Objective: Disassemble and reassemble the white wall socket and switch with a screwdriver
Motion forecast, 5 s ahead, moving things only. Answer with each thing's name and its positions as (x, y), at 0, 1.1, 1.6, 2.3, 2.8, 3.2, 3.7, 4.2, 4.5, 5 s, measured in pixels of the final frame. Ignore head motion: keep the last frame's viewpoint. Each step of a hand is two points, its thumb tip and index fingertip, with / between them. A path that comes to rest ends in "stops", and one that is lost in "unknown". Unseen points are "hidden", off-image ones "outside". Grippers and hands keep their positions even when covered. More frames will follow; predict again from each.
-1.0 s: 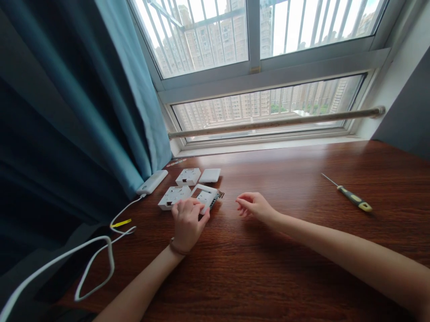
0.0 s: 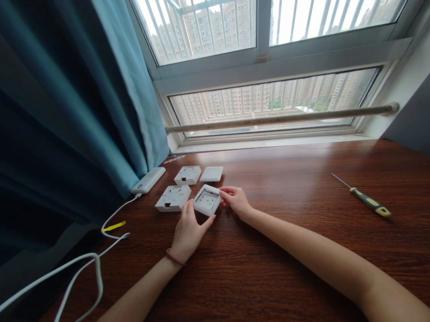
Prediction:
left hand: (212, 214)/(196, 197) (208, 215)/(193, 199) (209, 216)/(197, 197) (211, 217)/(200, 196) (202, 220)/(185, 195) (199, 218)/(182, 194) (196, 214)/(191, 201) (197, 214)/(192, 200) (200, 216)/(190, 197) (222, 225)/(218, 205)
right hand: (218, 192)/(217, 192) (219, 196)/(217, 197) (214, 206)/(217, 191) (209, 210)/(216, 193) (211, 211)/(217, 191) (212, 209)/(217, 191) (211, 209)/(216, 191) (212, 208)/(217, 190) (214, 200)/(218, 190) (306, 188)/(304, 188)

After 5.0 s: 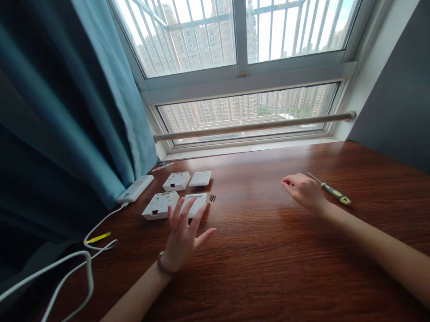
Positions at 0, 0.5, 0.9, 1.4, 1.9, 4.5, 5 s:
yellow and grey screwdriver: (332, 191) (325, 182) (284, 236) (222, 192) (220, 194) (221, 199) (221, 199)
left hand: (209, 226)/(205, 206) (271, 219)/(272, 206) (294, 250)/(286, 249) (225, 204)/(221, 204) (222, 206)/(218, 207) unknown
right hand: (284, 185)/(282, 186) (322, 184)/(318, 180) (281, 224)/(282, 217) (283, 225)/(280, 214) (282, 224)/(280, 214) (288, 217)/(280, 212) (292, 211)/(281, 208)

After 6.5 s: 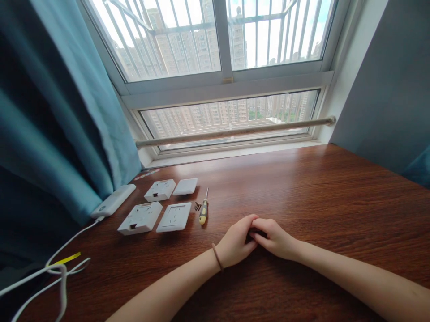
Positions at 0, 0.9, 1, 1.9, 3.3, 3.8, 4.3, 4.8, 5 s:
yellow and grey screwdriver: (204, 208) (206, 198) (206, 198) (255, 224) (306, 195) (305, 195) (310, 200) stops
left hand: (255, 242)/(263, 220) (210, 205)/(204, 207) (210, 207)/(205, 210) (257, 229)/(261, 234) (259, 238)/(261, 242) (258, 238)/(261, 244) (251, 232)/(251, 242) (166, 208)/(167, 206) (163, 208)/(161, 207)
right hand: (254, 235)/(247, 236) (256, 216)/(254, 212) (256, 216)/(254, 212) (254, 225)/(252, 229) (308, 198)/(314, 201) (303, 199)/(310, 199) (284, 205)/(279, 202) (196, 222)/(200, 217) (190, 226)/(196, 210)

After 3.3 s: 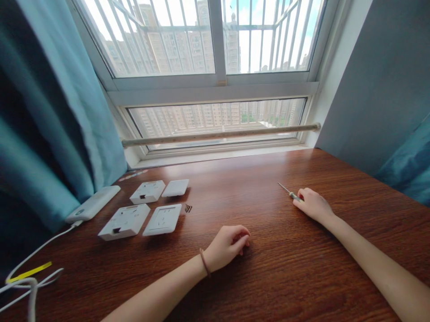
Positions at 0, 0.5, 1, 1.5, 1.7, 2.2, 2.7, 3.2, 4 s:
white socket cover frame: (163, 219) (163, 219) (163, 219) (163, 219) (163, 220) (162, 221) (189, 216) (217, 212) (249, 207)
white and grey socket module: (163, 219) (163, 219) (163, 219) (163, 219) (164, 220) (163, 221) (189, 217) (218, 212) (249, 207)
left hand: (249, 238)/(251, 242) (249, 238)/(251, 244) (242, 233)/(242, 243) (154, 211)/(155, 209) (150, 212)/(148, 211) (156, 216)/(156, 220) unknown
right hand: (295, 199)/(301, 202) (291, 200)/(298, 200) (273, 206)/(269, 203) (186, 224)/(190, 219) (180, 229)/(186, 213) (175, 245)/(173, 218) (178, 234)/(175, 219) (231, 212)/(233, 210) (257, 208)/(258, 208)

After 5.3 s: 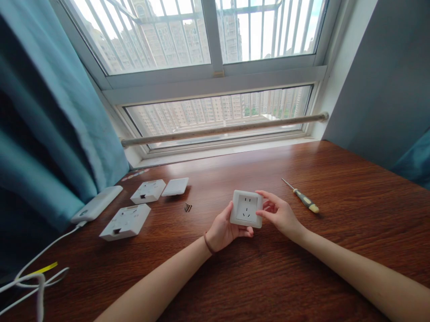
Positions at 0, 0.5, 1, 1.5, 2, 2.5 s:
white socket cover frame: (247, 208) (246, 208) (249, 209) (277, 187) (275, 195) (273, 192)
left hand: (232, 201)/(254, 206) (233, 201)/(254, 205) (236, 203)/(249, 202) (233, 202)/(242, 200) stops
right hand: (257, 212)/(256, 193) (258, 211)/(257, 192) (264, 207)/(261, 194) (284, 179)/(281, 175) (282, 190)/(282, 189) (279, 188)/(281, 190)

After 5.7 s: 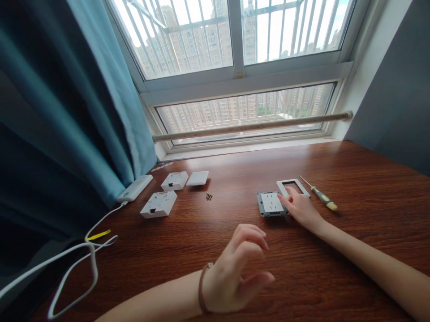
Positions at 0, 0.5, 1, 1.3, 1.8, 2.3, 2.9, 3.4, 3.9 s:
white and grey socket module: (271, 204) (271, 204) (271, 204) (271, 204) (271, 204) (271, 201) (291, 175) (278, 200) (272, 204)
white square mounting box: (159, 204) (163, 196) (167, 189) (236, 194) (252, 209) (238, 198) (256, 208) (267, 215) (267, 216)
right hand: (280, 196)/(282, 189) (274, 211)/(272, 202) (273, 213)/(269, 205) (250, 229)/(260, 187) (261, 234)/(263, 194) (276, 219)/(267, 180) (297, 182)/(296, 161) (279, 218)/(278, 181) (276, 226)/(275, 185)

